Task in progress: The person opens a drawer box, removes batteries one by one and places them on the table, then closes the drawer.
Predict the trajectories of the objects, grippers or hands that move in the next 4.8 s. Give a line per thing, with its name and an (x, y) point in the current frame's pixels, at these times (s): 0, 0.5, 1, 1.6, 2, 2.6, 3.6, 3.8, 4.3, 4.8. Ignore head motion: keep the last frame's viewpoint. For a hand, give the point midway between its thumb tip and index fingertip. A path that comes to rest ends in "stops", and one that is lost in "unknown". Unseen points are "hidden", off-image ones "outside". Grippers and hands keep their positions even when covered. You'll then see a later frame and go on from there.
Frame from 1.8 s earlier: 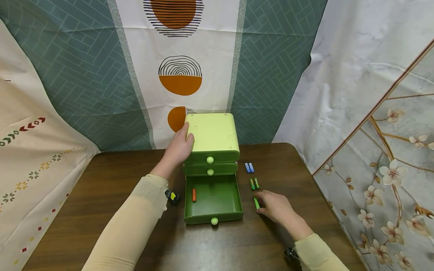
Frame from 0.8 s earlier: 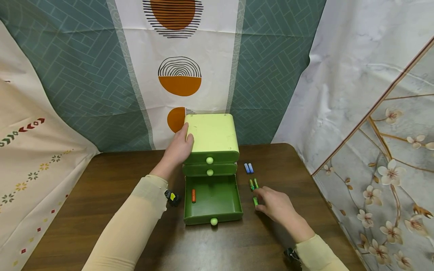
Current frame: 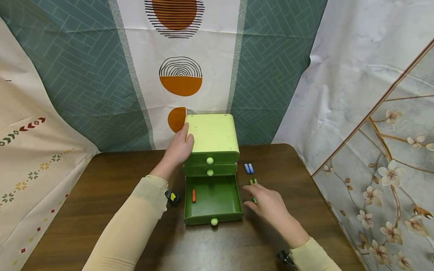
right hand: (243, 197) (233, 199) (222, 199) (208, 200) (200, 199) (193, 200) (191, 203) stops

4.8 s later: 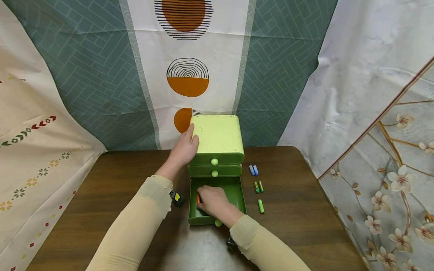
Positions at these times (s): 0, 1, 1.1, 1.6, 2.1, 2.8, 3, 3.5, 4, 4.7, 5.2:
orange battery: (199, 198) (200, 198) (200, 198) (206, 195) (214, 194) (226, 193) (229, 193) (239, 192) (252, 192) (266, 196) (267, 201)
right hand: (196, 203) (199, 204) (199, 204) (203, 200) (211, 197) (223, 195) (226, 195) (236, 194) (249, 194) (263, 198) (264, 203)

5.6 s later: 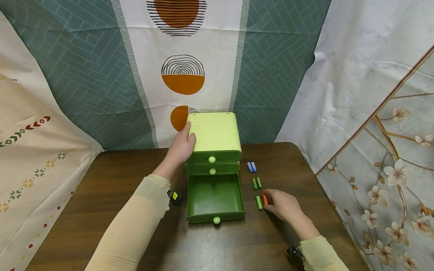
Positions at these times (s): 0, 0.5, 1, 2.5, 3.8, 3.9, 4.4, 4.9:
right hand: (262, 202) (261, 203) (262, 203) (249, 202) (222, 222) (220, 224) (214, 228) (213, 227)

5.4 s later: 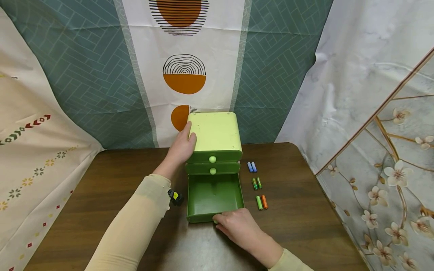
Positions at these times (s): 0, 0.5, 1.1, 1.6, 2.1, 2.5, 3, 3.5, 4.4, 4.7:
green drawer with round knob: (215, 198) (215, 198) (215, 196) (214, 191) (214, 187) (213, 185) (213, 182) (213, 180) (213, 177) (213, 176)
right hand: (214, 225) (215, 223) (214, 221) (213, 214) (210, 206) (210, 202) (210, 196) (210, 189) (209, 182) (210, 180)

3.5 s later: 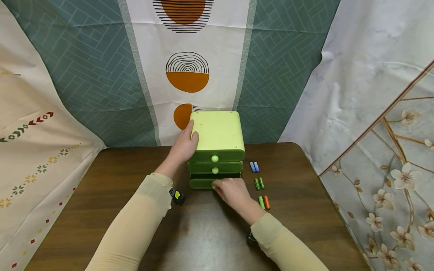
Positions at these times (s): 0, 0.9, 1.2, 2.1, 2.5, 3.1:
right hand: (212, 188) (211, 182) (212, 180) (210, 180) (211, 180) (215, 172)

